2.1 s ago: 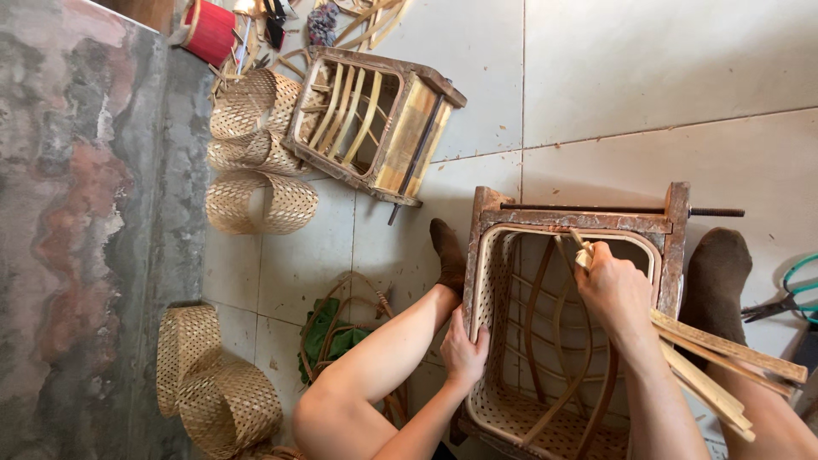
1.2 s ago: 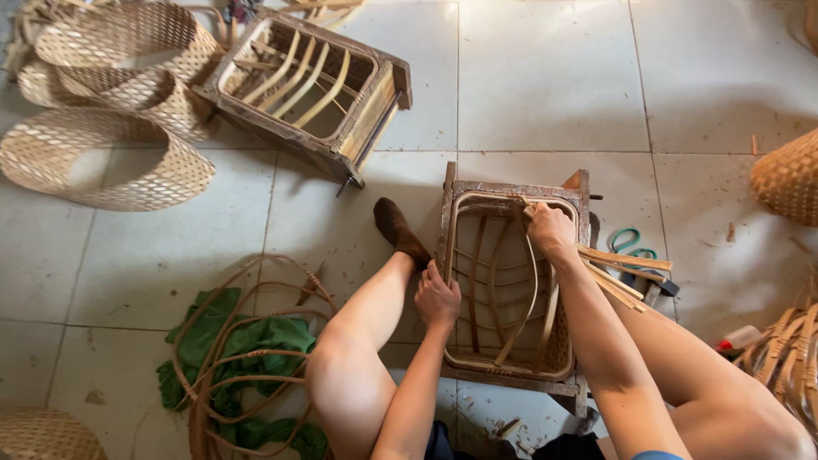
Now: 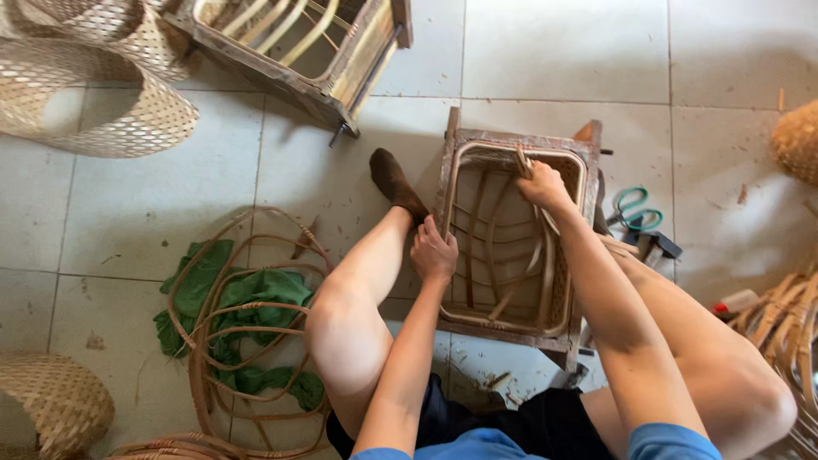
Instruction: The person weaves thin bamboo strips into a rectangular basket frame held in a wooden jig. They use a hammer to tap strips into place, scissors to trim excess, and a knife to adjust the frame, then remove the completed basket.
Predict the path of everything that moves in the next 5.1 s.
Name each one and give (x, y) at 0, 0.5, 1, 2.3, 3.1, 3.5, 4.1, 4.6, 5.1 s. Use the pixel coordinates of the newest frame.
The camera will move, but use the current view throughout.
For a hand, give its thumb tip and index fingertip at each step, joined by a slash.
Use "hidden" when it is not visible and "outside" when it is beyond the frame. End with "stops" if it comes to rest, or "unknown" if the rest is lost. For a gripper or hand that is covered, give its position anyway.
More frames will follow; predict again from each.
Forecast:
bundle of wide bamboo strips: (562, 211) (555, 213) (564, 216) (425, 206) (484, 128) (589, 137) (431, 164) (588, 49) outside
left hand: (448, 232)/(429, 214) (456, 222)/(430, 200) (583, 272)/(573, 254) (455, 195)/(454, 181) (489, 196)/(461, 160) (524, 321)/(523, 321) (413, 151)/(418, 137) (470, 207)/(449, 167) (472, 220)/(448, 178)
right hand: (512, 177)/(521, 169) (518, 186)/(527, 180) (548, 184)/(548, 179) (546, 217)/(507, 220) (539, 175)/(539, 160) (578, 154)/(576, 150) (496, 193)/(496, 189) (598, 100)/(600, 106) outside

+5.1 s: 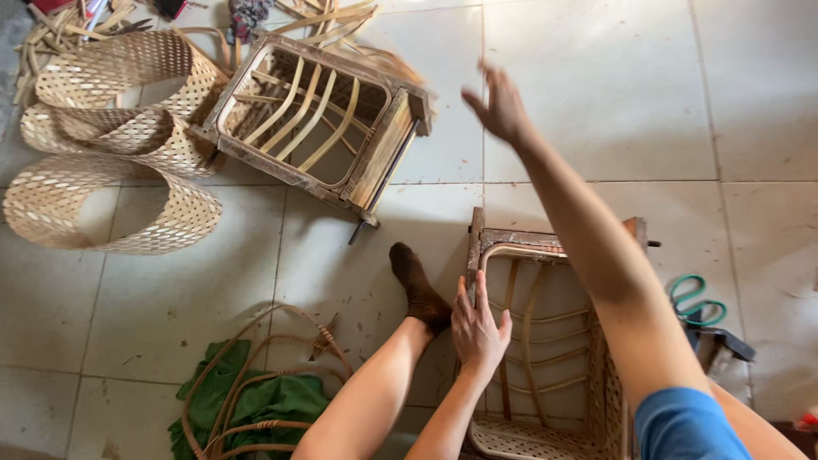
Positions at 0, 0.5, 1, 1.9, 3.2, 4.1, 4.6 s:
pair of wide bamboo strips: (519, 339) (520, 323) (498, 325) (729, 246) (697, 345) stops
bunch of thin bamboo sticks: (550, 351) (550, 351) (550, 351) (550, 351) (524, 354) (519, 354) (526, 349)
left hand: (504, 312)/(475, 270) (492, 334)/(474, 294) (492, 344)/(470, 307) (493, 340)/(471, 304) (474, 348)/(455, 325) (468, 350)/(447, 328) (470, 349)/(447, 329)
right hand: (451, 83)/(474, 42) (520, 304)/(528, 305) (500, 332)/(507, 321) (689, 309)/(693, 307) (503, 385)/(499, 377) (490, 388)/(500, 388) (507, 364)/(498, 348)

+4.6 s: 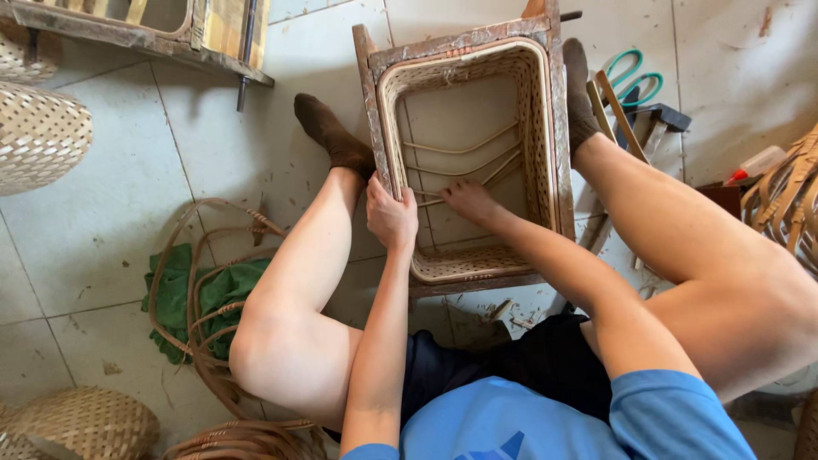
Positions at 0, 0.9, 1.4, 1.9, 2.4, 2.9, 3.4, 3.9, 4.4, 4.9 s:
bunch of thin bamboo sticks: (467, 176) (464, 161) (484, 184) (464, 142) (477, 180) (642, 128) (665, 151) stops
rectangular bamboo hoop: hidden hidden hidden hidden hidden (464, 157) (463, 161) (465, 157) (458, 145) (540, 100)
left hand: (403, 186)/(376, 172) (402, 187)/(376, 174) (406, 183)/(378, 172) (403, 178)/(379, 165) (403, 173)/(371, 152) (571, 263)/(519, 260) (568, 266)/(522, 257) (453, 184)/(424, 172) (469, 167)/(440, 136) (389, 221)/(360, 195)
right hand: (451, 195)/(440, 183) (448, 176)/(447, 173) (459, 198)/(463, 196) (442, 141)/(438, 131) (474, 198)/(463, 189) (623, 102)/(626, 76) (495, 191)/(500, 178) (517, 208)/(530, 202) (530, 228)/(532, 228) (552, 198)/(541, 187)

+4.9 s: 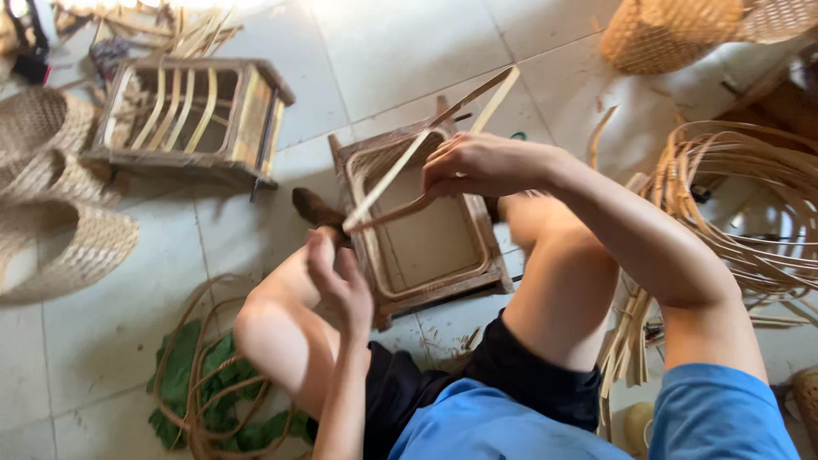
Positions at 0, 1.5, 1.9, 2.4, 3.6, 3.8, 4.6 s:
wooden jig with woven basket: (419, 217) (419, 217) (402, 280) (402, 295) (422, 294) (427, 289) (382, 163)
rectangular bamboo hoop: (432, 153) (593, 173) stops
small metal socket wrench: hidden (510, 221) (481, 160) (457, 179) (483, 213) (468, 216) (511, 212)
left hand: (356, 250)/(334, 235) (326, 216)/(314, 198) (342, 200)/(337, 210) (331, 226)/(333, 230) (373, 303)/(358, 281) (369, 295)/(356, 273) (352, 272)/(346, 263)
right hand: (440, 194)/(436, 192) (492, 235)/(498, 221) (469, 174)/(469, 167) (452, 208)/(456, 203) (475, 240)/(478, 207) (467, 244)/(479, 204) (509, 229)/(510, 213)

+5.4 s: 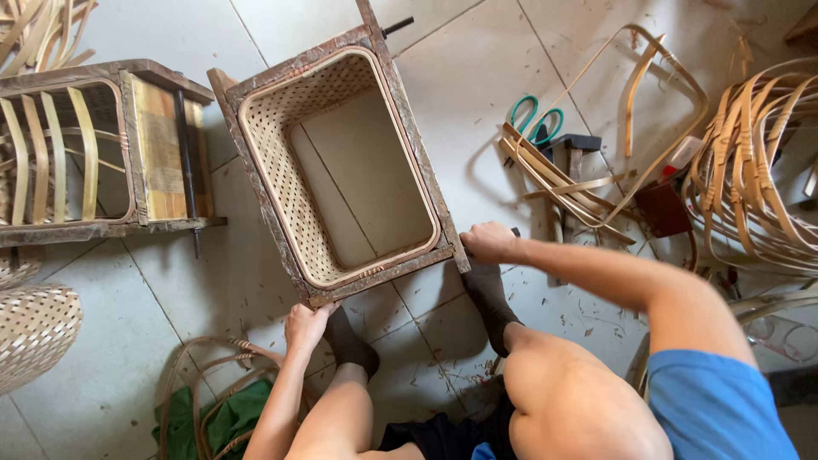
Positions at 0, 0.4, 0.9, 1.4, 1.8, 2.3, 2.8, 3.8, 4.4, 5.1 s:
small metal socket wrench: (492, 239) (474, 240) (488, 235) (478, 245) (477, 244) (479, 248) (493, 242) (478, 248) (507, 222) (507, 224)
left hand: (333, 304)/(322, 301) (337, 297)/(337, 304) (334, 302)/(335, 304) (330, 306)/(332, 304) (327, 310)/(330, 310) (329, 308)/(326, 313) (328, 309)/(326, 316) (324, 307)/(312, 306) (341, 313)/(325, 317) (338, 316)/(322, 322)
right hand: (470, 247)/(472, 244) (470, 260)/(463, 241) (474, 240)/(474, 230) (479, 255)/(481, 254) (467, 242)/(471, 234) (479, 232)/(485, 236) (476, 247)/(469, 240) (473, 245)/(470, 215) (487, 219)/(471, 217) (485, 226)/(474, 216)

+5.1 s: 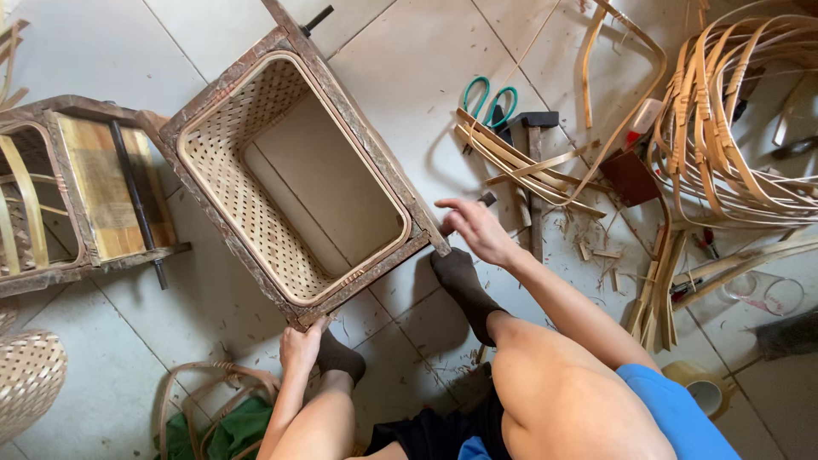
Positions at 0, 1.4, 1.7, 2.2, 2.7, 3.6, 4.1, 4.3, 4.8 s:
wooden jig with woven basket: (294, 176) (300, 166) (305, 159) (306, 154) (300, 146) (362, 234) (361, 264) stops
small metal socket wrench: (473, 208) (427, 268) (429, 257) (418, 258) (445, 192) (479, 167) (394, 82) (384, 90) (391, 86)
left hand: (322, 321)/(308, 329) (326, 307)/(315, 306) (330, 299)/(318, 301) (332, 290)/(316, 296) (326, 269)/(320, 275) (255, 273)/(246, 260) (234, 189)/(241, 193) (236, 196)/(239, 201) (236, 202)/(240, 206)
right hand: (451, 214)/(440, 205) (425, 316)/(393, 318) (427, 302)/(396, 304) (420, 283)/(392, 285) (431, 210)/(435, 170) (486, 182)/(479, 169) (372, 106)/(368, 93) (373, 122)/(372, 111) (384, 133)/(363, 101)

